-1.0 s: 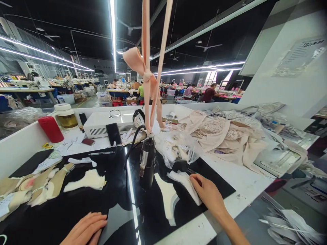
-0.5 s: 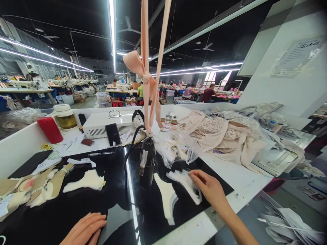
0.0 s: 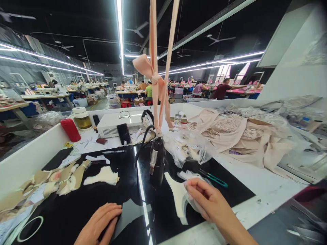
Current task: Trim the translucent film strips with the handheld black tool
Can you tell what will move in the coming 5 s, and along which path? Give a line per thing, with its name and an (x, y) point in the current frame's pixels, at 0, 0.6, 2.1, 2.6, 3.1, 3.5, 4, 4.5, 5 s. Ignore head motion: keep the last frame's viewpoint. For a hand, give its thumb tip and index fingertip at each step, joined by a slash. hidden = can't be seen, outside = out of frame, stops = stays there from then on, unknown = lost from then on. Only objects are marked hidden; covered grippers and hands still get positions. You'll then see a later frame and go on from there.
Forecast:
translucent film strip: (193, 194) outside (127, 241) outside outside outside (135, 227) (134, 216) (134, 217)
left hand: (118, 220)/(123, 210) outside/(138, 239) (104, 232)/outside (103, 235)/outside outside outside/(126, 239) (133, 219)/(128, 228) (124, 218)/(125, 224) (125, 219)/(126, 224)
right hand: (187, 184)/(186, 188) outside (143, 234)/(160, 244) unknown

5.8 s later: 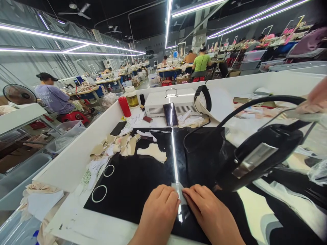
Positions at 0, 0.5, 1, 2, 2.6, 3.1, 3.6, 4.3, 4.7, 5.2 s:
black handheld corded tool: (258, 156) (258, 156) (258, 156) (258, 156) (220, 168) (216, 163) (215, 160) (210, 162) (209, 162) (202, 162)
translucent film strip: (181, 196) (182, 196) (183, 196) (194, 209) (193, 206) (193, 205) stops
left hand: (176, 197)/(180, 201) (181, 203)/(185, 195) (183, 203)/(184, 195) (197, 222)/(191, 207) (199, 219)/(190, 209) stops
right hand: (188, 193)/(184, 194) (187, 194)/(185, 195) (190, 194)/(185, 193) (233, 188)/(263, 155) (201, 175)/(207, 156) (197, 168)/(206, 153) (196, 164)/(205, 152) (193, 166)/(201, 153) (193, 165)/(200, 152) (188, 165)/(195, 152)

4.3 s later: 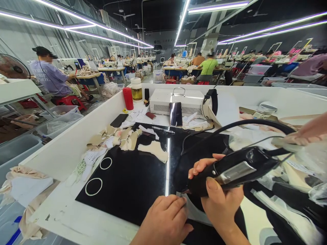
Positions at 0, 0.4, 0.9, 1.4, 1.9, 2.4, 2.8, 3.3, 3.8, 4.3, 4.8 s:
black handheld corded tool: (231, 171) (229, 170) (221, 169) (291, 197) (285, 199) (289, 200) (305, 210) (295, 203) (240, 190) (227, 196) (222, 196)
translucent film strip: (190, 208) (189, 208) (190, 207) (190, 208) (191, 209) (191, 209) (191, 209) (192, 209) (177, 209) (170, 216) (169, 216)
gray sheer curved fabric piece: (188, 205) (188, 205) (188, 205) (188, 204) (189, 205) (189, 205) (189, 205) (189, 205) (177, 205) (172, 213) (170, 214)
left hand: (196, 222)/(188, 211) (197, 222)/(188, 212) (196, 224)/(188, 211) (191, 222)/(189, 208) (191, 223)/(189, 208) (191, 223)/(189, 210) (192, 224)/(190, 209) (191, 222)/(191, 209) (165, 223)/(164, 209) (162, 221)/(164, 222) (160, 227)/(165, 221)
right hand: (205, 172)/(213, 158) (205, 170)/(213, 158) (199, 170)/(207, 157) (261, 199)/(263, 178) (256, 201)/(260, 180) (260, 203)/(263, 182) (269, 208)/(270, 187) (262, 208)/(267, 183) (207, 203)/(211, 178) (190, 208)/(195, 182) (188, 209)/(194, 184)

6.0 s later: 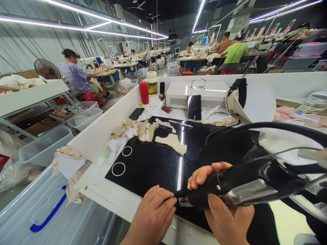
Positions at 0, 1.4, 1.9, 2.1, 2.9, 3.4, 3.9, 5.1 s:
black handheld corded tool: (244, 184) (285, 184) (276, 178) (265, 170) (255, 170) (253, 175) (254, 175) (262, 176)
translucent film strip: (185, 202) (198, 195) (196, 195) (195, 195) (195, 195) (195, 197) (194, 197) (191, 195)
gray sheer curved fabric piece: (185, 201) (198, 193) (197, 193) (195, 194) (195, 193) (195, 196) (194, 196) (191, 193)
left hand: (174, 206)/(179, 201) (173, 189)/(178, 190) (183, 201)/(201, 187) (183, 205)/(200, 186) (185, 216)/(201, 186) (185, 217)/(201, 186) (183, 201)/(198, 182) (180, 203)/(192, 189)
right hand: (208, 186)/(213, 168) (244, 182)/(251, 167) (234, 175)/(245, 161) (228, 169)/(236, 155) (219, 166)/(229, 156) (218, 173)/(225, 159) (219, 175)/(226, 159) (223, 177)/(230, 159)

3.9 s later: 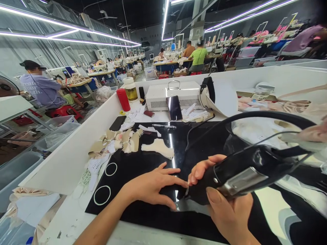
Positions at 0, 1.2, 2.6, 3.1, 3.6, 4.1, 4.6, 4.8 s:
black handheld corded tool: (239, 176) (246, 176) (245, 167) (253, 173) (258, 181) (271, 195) (293, 171) (288, 171)
translucent film strip: (190, 206) (187, 204) (186, 197) (186, 199) (188, 200) (189, 200) (196, 196) (196, 197)
gray sheer curved fabric piece: (190, 204) (187, 202) (187, 195) (187, 197) (189, 197) (190, 198) (194, 193) (196, 194)
left hand: (180, 214)/(191, 187) (177, 217)/(186, 196) (195, 227)/(195, 191) (198, 233)/(196, 190) (201, 232)/(197, 189) (202, 234)/(199, 193) (190, 199)/(193, 202) (193, 204)/(197, 204)
right hand: (208, 182)/(211, 162) (212, 184)/(215, 162) (213, 170)/(220, 156) (217, 174)/(223, 158) (221, 184)/(225, 165) (228, 199)/(228, 175) (246, 171)/(255, 157) (244, 172)/(251, 156)

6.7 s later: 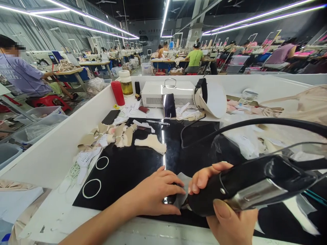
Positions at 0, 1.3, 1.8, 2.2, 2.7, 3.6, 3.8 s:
black handheld corded tool: (248, 188) (270, 165) (259, 168) (273, 166) (262, 163) (264, 143) (264, 143)
translucent film strip: (181, 191) (187, 187) (188, 187) (190, 186) (190, 186) (175, 188) (167, 171)
gray sheer curved fabric piece: (182, 188) (187, 185) (187, 185) (189, 184) (190, 184) (175, 186) (168, 169)
left hand: (182, 218)/(189, 197) (183, 221)/(190, 195) (182, 222)/(190, 195) (182, 221)/(189, 195) (182, 223)/(190, 196) (172, 182)/(174, 180) (164, 167)/(165, 165)
right hand: (215, 195)/(215, 170) (236, 166)/(245, 152) (228, 166)/(235, 155) (239, 161)/(248, 152) (233, 160)/(242, 151) (183, 175)/(177, 166) (175, 166)/(173, 169)

